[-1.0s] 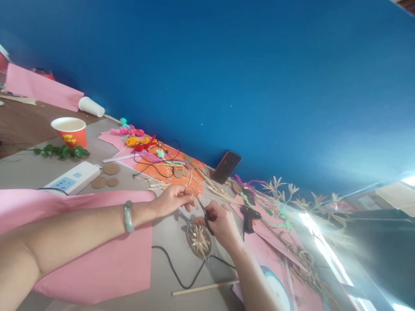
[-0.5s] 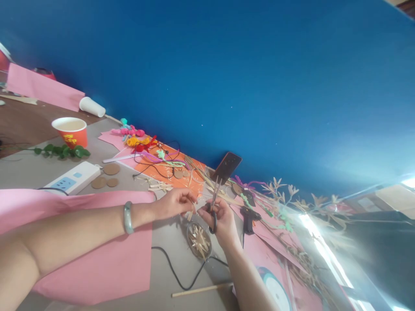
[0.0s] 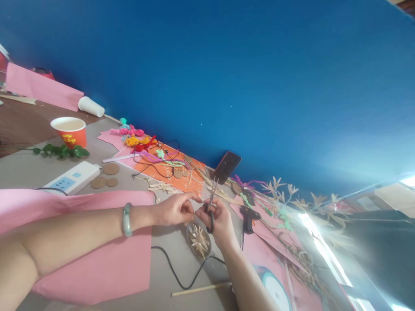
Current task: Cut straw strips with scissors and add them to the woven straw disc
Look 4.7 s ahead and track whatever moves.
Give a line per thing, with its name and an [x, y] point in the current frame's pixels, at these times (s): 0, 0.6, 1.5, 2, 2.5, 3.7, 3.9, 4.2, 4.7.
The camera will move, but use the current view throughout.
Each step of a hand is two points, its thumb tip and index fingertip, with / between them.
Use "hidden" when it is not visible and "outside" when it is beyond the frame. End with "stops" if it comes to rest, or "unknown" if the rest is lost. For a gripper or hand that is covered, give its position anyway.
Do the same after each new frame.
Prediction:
black-handled scissors: [210, 206] [220, 208] [213, 206] [213, 206] [203, 213] [202, 210] [202, 210] [202, 210] [205, 214]
short straw strip: [200, 202] [190, 182] [195, 199] [192, 198] [188, 189] [186, 190] [187, 190] [188, 191] [192, 195]
left hand: [195, 218]/[200, 203] [192, 193]/[192, 191] [197, 206]/[193, 204] [196, 204]/[192, 203] [190, 195]/[187, 194] [191, 196]/[187, 195] [191, 197]/[187, 195] [192, 196]/[186, 196] [194, 197]/[193, 202]
right hand: [196, 213]/[206, 203] [207, 204]/[216, 199] [199, 208]/[209, 201] [199, 209]/[208, 202] [198, 220]/[203, 213] [199, 217]/[205, 213] [198, 215]/[205, 212] [199, 214]/[206, 212] [198, 218]/[206, 211]

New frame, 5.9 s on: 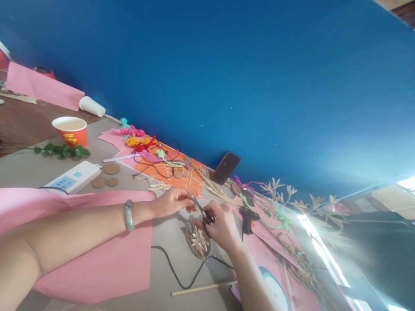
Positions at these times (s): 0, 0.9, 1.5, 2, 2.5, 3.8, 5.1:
black-handled scissors: [203, 213] [207, 215] [202, 213] [206, 214] [212, 208] [208, 212] [204, 212]
right hand: [197, 217]/[206, 214] [198, 217]/[206, 212] [197, 219]/[205, 215] [198, 215]/[207, 213] [200, 212]/[209, 205] [198, 211]/[206, 207] [200, 219]/[207, 214]

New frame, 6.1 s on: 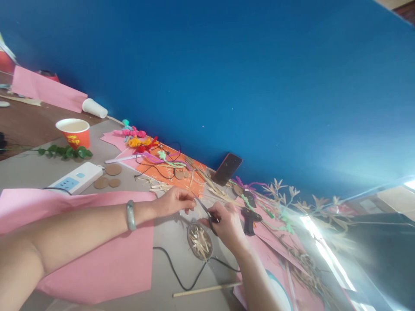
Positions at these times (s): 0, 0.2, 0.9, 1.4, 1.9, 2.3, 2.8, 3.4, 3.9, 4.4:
black-handled scissors: [208, 214] [214, 214] [213, 224] [215, 214] [212, 214] [212, 212] [205, 215] [207, 223] [212, 217] [215, 205]
short straw strip: [195, 202] [194, 201] [187, 193] hidden hidden hidden hidden hidden hidden hidden
left hand: [197, 205]/[194, 209] [196, 204]/[193, 209] [184, 197]/[187, 197] [171, 204]/[170, 202] [178, 210]/[177, 211] [193, 212]/[190, 211] [194, 226]/[192, 216] [188, 212]/[190, 209] [179, 208]/[180, 190] [179, 217]/[177, 209]
right hand: [203, 217]/[210, 214] [203, 214]/[212, 210] [210, 229]/[211, 222] [204, 213]/[213, 209] [201, 215]/[209, 210] [200, 217]/[208, 208] [197, 221]/[203, 211] [206, 231]/[205, 222] [210, 223]/[210, 215] [206, 207]/[209, 198]

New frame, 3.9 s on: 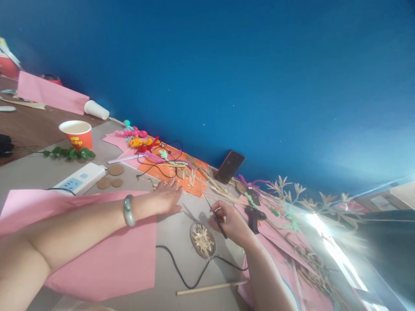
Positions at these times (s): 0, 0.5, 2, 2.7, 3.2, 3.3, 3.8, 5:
black-handled scissors: [215, 216] [217, 204] [196, 173] [198, 188] [190, 171] [189, 171] [207, 178] [204, 206]
short straw strip: hidden hidden hidden hidden hidden hidden [201, 182] [194, 201]
left hand: [181, 207]/[182, 189] [182, 216]/[179, 208] [182, 200]/[180, 203] [187, 203]/[187, 193] [186, 205]/[183, 204] [187, 206]/[185, 203] [184, 203]/[187, 201] [192, 202]/[192, 206]
right hand: [213, 221]/[213, 214] [208, 206]/[212, 197] [194, 176]/[196, 173] [191, 191]/[193, 186] [184, 175]/[188, 171] [185, 175]/[188, 171] [196, 182]/[201, 178] [195, 207]/[199, 200]

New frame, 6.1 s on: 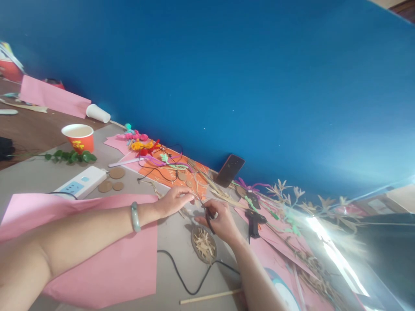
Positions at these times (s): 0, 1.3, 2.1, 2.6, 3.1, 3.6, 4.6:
black-handled scissors: [207, 213] [209, 213] [214, 208] [205, 214] [205, 213] [206, 212] [217, 203]
left hand: [194, 196]/[194, 203] [196, 197]/[194, 207] [196, 194]/[194, 199] [194, 192]/[193, 193] [195, 194]/[193, 194] [195, 194]/[192, 195] [200, 207]/[199, 204]
right hand: [198, 216]/[204, 211] [198, 215]/[205, 211] [203, 208]/[207, 203] [197, 216]/[204, 212] [196, 217]/[203, 212] [196, 216]/[203, 213] [204, 208]/[207, 201]

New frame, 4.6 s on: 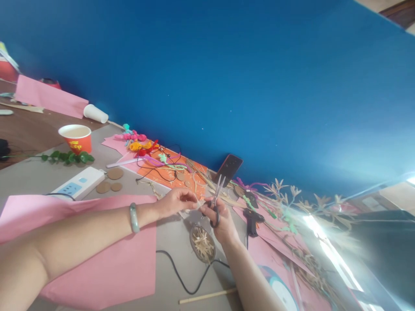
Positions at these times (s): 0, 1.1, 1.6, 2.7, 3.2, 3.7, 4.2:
black-handled scissors: [215, 203] [209, 212] [204, 209] [207, 212] [212, 212] [209, 209] [212, 226]
short straw strip: [198, 205] [195, 202] [193, 197] [192, 191] [193, 190] [197, 209] [190, 200]
left hand: [199, 207]/[198, 204] [194, 199]/[194, 202] [193, 198]/[196, 199] [192, 196]/[191, 199] [192, 193]/[189, 194] [197, 207]/[195, 207] [188, 203]/[191, 202]
right hand: [202, 207]/[206, 201] [200, 210]/[205, 205] [198, 213]/[205, 211] [198, 214]/[205, 211] [201, 212]/[207, 207] [198, 212]/[203, 203] [217, 235]/[210, 230]

